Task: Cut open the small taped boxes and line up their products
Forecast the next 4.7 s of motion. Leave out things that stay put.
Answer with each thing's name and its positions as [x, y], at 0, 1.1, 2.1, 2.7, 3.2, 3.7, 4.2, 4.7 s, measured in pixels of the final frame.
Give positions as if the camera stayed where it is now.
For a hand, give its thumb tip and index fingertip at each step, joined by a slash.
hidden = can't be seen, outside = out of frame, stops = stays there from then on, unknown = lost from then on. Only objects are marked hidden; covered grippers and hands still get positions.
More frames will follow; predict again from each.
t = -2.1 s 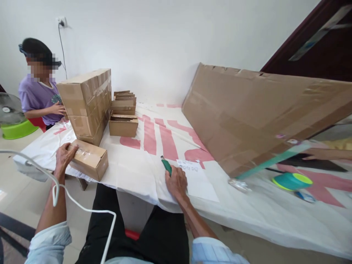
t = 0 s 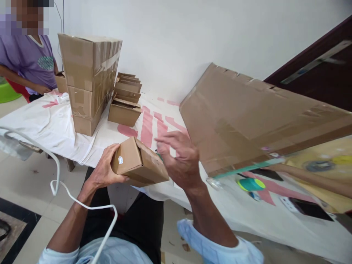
small taped cardboard box: [140, 162] [130, 165] [130, 166] [130, 166] [138, 162] [127, 156] [121, 153] [119, 154]
small white sticker label: [120, 160] hidden hidden hidden [166, 152] [199, 173] [181, 160] [178, 160]
left hand: [128, 180]/[122, 145] [139, 183]/[131, 147] [142, 184]/[133, 147] [141, 184]/[134, 148] [127, 177]/[121, 145] [115, 164]/[108, 139] [110, 160]/[105, 138] [105, 161]/[102, 140]
right hand: [158, 144]/[151, 143] [129, 163]/[128, 159] [130, 164]/[128, 160] [129, 163]/[127, 163] [168, 146]/[167, 153] [199, 170]/[197, 174] [181, 161]/[180, 163] [178, 160]/[176, 163]

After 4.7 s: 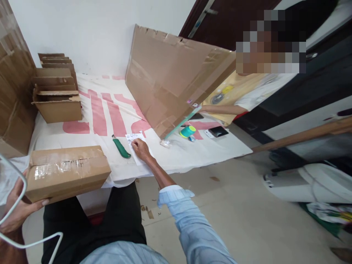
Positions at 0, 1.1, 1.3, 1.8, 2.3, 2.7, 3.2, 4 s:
small taped cardboard box: [67, 172] [82, 172] [83, 173] [69, 178] [70, 181] [71, 178] [70, 180] [76, 181]
left hand: [49, 193]/[36, 168] [64, 198]/[45, 165] [69, 199]/[48, 164] [86, 197]/[59, 162] [89, 194]/[64, 167] [86, 196]/[63, 167] [88, 197]/[65, 169] [58, 206]/[39, 172]
right hand: [133, 144]/[132, 146] [135, 145]/[132, 145] [128, 142]/[125, 142] [61, 184]/[63, 186] [69, 192]/[74, 183] [70, 187]/[75, 188] [70, 186]/[74, 188] [102, 167]/[101, 161]

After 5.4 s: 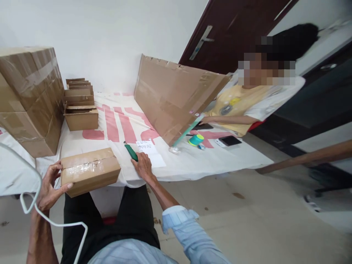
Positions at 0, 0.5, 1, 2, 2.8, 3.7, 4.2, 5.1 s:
small taped cardboard box: [90, 171] [93, 173] [95, 176] [91, 177] [93, 168] [91, 164] [93, 166] [95, 166]
green utility knife: [131, 152] [134, 150] [97, 162] [83, 164] [128, 151] [132, 163] stops
left hand: [72, 183]/[61, 170] [73, 184]/[67, 170] [76, 187]/[70, 169] [78, 188]/[71, 170] [75, 178]/[65, 156] [79, 176]/[66, 152] [82, 176]/[70, 155] [85, 178]/[72, 155]
right hand: [133, 159]/[134, 155] [139, 154]/[136, 152] [103, 162]/[102, 163] [87, 164]/[91, 165] [132, 154]/[129, 150] [102, 153]/[98, 157] [98, 159]/[95, 162] [90, 163]/[83, 162]

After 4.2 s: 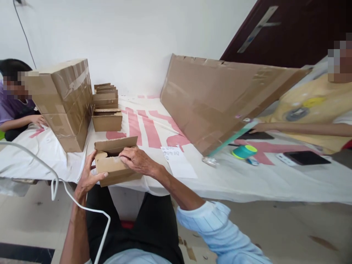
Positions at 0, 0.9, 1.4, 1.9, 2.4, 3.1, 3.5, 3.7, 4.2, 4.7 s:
small taped cardboard box: [117, 164] [118, 164] [118, 164] [118, 165] [119, 165] [124, 166] [120, 165] [124, 166] stops
left hand: [107, 172]/[96, 150] [109, 173]/[98, 151] [109, 174]/[98, 151] [110, 174]/[99, 151] [109, 173]/[104, 155] [109, 179]/[100, 150] [109, 177]/[100, 150] stops
right hand: [121, 157]/[118, 160] [114, 160]/[107, 159] [112, 162]/[112, 165] [112, 162]/[106, 160] [115, 161]/[115, 161] [133, 187]/[126, 184] [127, 167]/[127, 171] [135, 159]/[136, 162] [138, 161]/[140, 156] [134, 164]/[134, 164]

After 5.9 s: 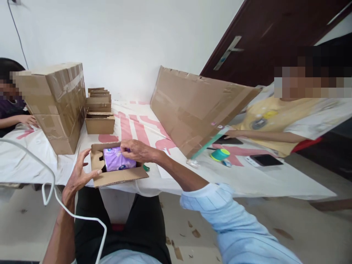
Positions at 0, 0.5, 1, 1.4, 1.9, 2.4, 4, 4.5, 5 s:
small taped cardboard box: [118, 167] [120, 169] [120, 169] [120, 169] [120, 169] [120, 169] [123, 159] [121, 156] [120, 160]
purple tissue pack: [119, 158] [132, 146] [113, 121] [111, 131] [112, 99] [117, 93] [105, 128] [104, 124] [104, 123]
left hand: [101, 170]/[92, 149] [114, 155]/[113, 136] [106, 123]/[105, 119] [108, 135]/[105, 137] [101, 107]/[102, 98] [108, 105]/[106, 89] [101, 133]/[98, 127] [101, 128]/[98, 123] [102, 130]/[99, 123]
right hand: [124, 152]/[125, 155] [127, 124]/[126, 129] [118, 115]/[115, 118] [113, 131]/[115, 134] [124, 101]/[117, 92] [129, 95]/[123, 82] [134, 151]/[128, 147] stops

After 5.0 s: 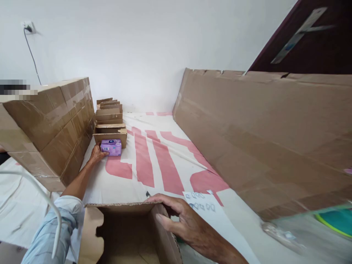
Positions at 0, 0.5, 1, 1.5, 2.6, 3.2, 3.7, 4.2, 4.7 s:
small taped cardboard box: [130, 235] [128, 190] [111, 174] [108, 154] [112, 145] stops
green utility knife: [149, 195] [149, 195] [149, 195] [163, 215] [162, 211] [163, 212] [162, 212] [161, 213] [161, 210]
left hand: [109, 154]/[106, 144] [88, 175]/[89, 170] [114, 212]/[116, 203] [112, 176]/[115, 168] [115, 168]/[117, 159] [118, 209]/[119, 196] [118, 216]/[120, 205] [115, 218]/[117, 207] [115, 214]/[116, 204]
right hand: [155, 216]/[146, 206] [149, 166]/[150, 169] [140, 151]/[134, 154] [163, 221]/[159, 206] [167, 223]/[161, 210] [168, 222]/[163, 210] [168, 223]/[163, 210] [166, 222]/[162, 211] [165, 217]/[161, 207]

